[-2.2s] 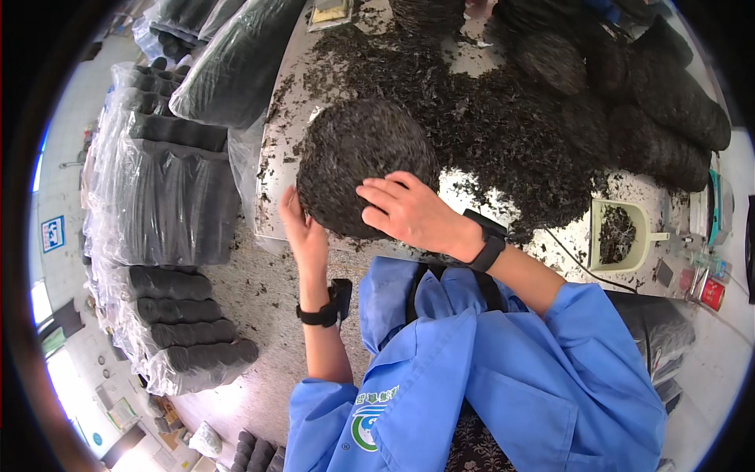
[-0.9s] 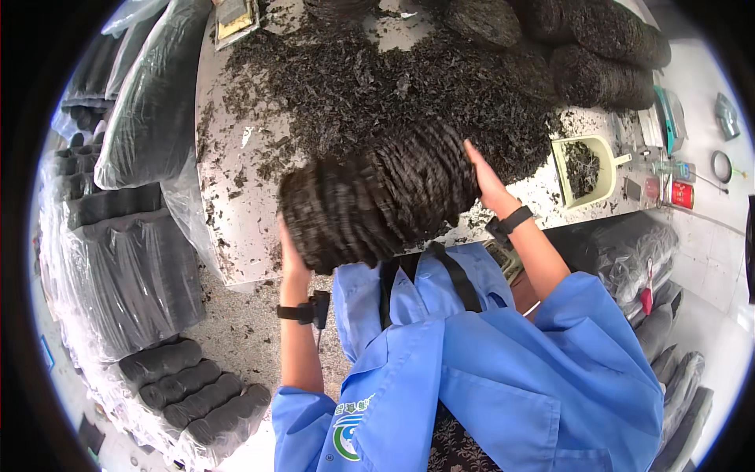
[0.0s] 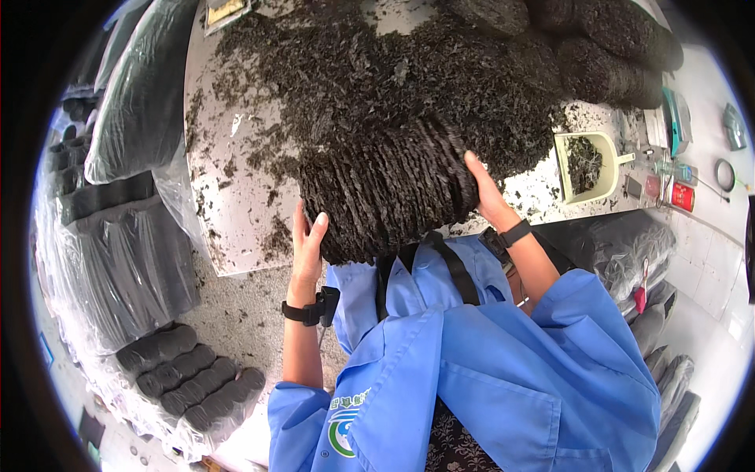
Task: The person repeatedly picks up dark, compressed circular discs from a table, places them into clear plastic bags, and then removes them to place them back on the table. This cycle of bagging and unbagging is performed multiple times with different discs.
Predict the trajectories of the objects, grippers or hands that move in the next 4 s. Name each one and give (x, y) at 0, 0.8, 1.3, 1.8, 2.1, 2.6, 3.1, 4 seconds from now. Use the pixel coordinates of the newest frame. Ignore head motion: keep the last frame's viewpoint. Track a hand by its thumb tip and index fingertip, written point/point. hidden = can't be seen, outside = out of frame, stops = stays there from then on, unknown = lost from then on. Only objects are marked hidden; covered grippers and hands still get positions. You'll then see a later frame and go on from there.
stack of dark seaweed discs: (387, 192) (174, 93) (201, 62) (187, 73) stops
pile of loose seaweed scraps: (401, 85) (401, 85) (401, 85) (401, 85) (428, 66) (444, 69) (411, 63) (411, 63)
short greenish stack of seaweed discs: (493, 12) (493, 12) (493, 12) (493, 12) (493, 12) (493, 12) (481, 8) (544, 136)
short dark stack of seaweed discs: (533, 65) (533, 65) (533, 65) (533, 65) (533, 65) (533, 65) (517, 71) (516, 147)
left hand: (315, 213)/(300, 203) (198, 175)/(215, 143) (239, 120)/(239, 125) (273, 213)/(253, 222) (340, 119)/(307, 111) (400, 110)/(360, 98) (452, 1)/(409, 3) (451, 145)/(421, 115)
right hand: (470, 153)/(455, 150) (157, 204)/(124, 130) (187, 112)/(158, 93) (396, 227)/(396, 228) (416, 165)/(412, 156) (459, 117)/(475, 97) (541, 80)/(543, 101) (575, 166)/(563, 143)

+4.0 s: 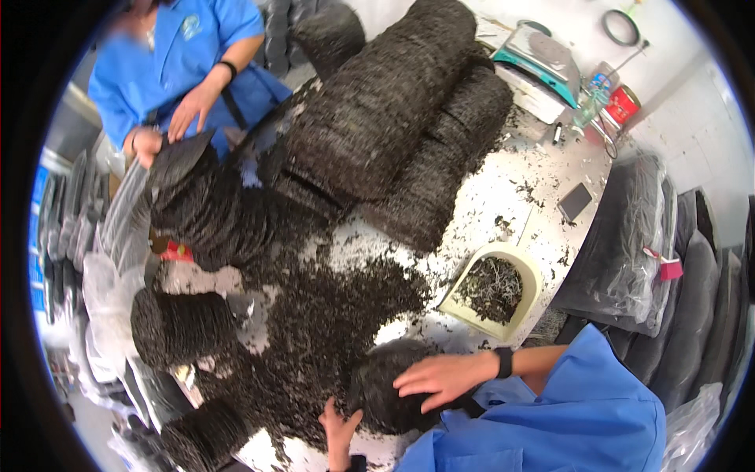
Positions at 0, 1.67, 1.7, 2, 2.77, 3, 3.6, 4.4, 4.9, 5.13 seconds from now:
short greenish stack of seaweed discs: (395, 385) (399, 399) stops
tall stack of dark seaweed discs: (383, 100) (325, 188) (318, 198) (302, 296) (343, 462) (324, 418) (315, 456) outside stops
round dark seaweed disc: hidden hidden hidden hidden (345, 459) (326, 410) (314, 443) (315, 451) (378, 377) (374, 368)
left hand: (359, 412)/(330, 399) (274, 294)/(285, 262) (273, 305)/(285, 270) (302, 384)/(309, 351) (369, 466)/(377, 455) (365, 435)/(374, 424) outside/(281, 470) outside outside/(270, 471) outside
right hand: (424, 408)/(404, 393) (320, 84)/(355, 44) (295, 104)/(331, 46) (270, 380)/(245, 386) outside outside (361, 457)/(346, 415) outside outside/(415, 463) (417, 456)/(449, 422)

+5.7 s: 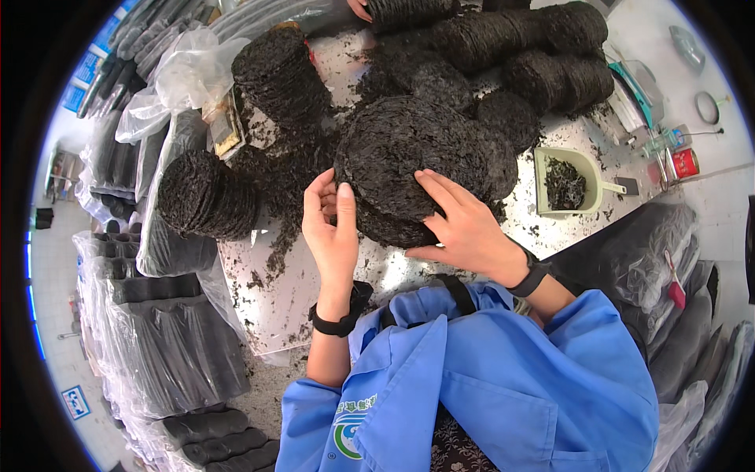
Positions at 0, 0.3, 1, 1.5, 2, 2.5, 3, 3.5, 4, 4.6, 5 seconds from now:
round dark seaweed disc: (407, 157) (414, 151) (494, 102) (299, 199) (318, 273) (318, 273) hidden hidden hidden hidden hidden
round dark seaweed disc: (401, 181) (401, 181) (401, 181) (401, 181) (395, 183) (460, 109) (298, 262) (320, 272) stops
left hand: (344, 186)/(333, 172) (341, 191)/(336, 167) (347, 196)/(313, 174) (269, 241)/(263, 223) (274, 276)/(258, 275) (323, 200)/(314, 174) (276, 283)/(270, 274) (326, 275)/(314, 265) (358, 217)/(347, 216) (368, 219)/(348, 210) (356, 223)/(333, 212)
right hand: (415, 255)/(433, 221) (432, 246)/(453, 212) (587, 125)/(571, 110) (431, 179)/(436, 128) (423, 249)/(409, 206) (529, 118)/(507, 106) (409, 258)/(406, 190) (418, 258)/(410, 200) (414, 218)/(414, 189) (400, 175)/(403, 173) (555, 151)/(555, 153)

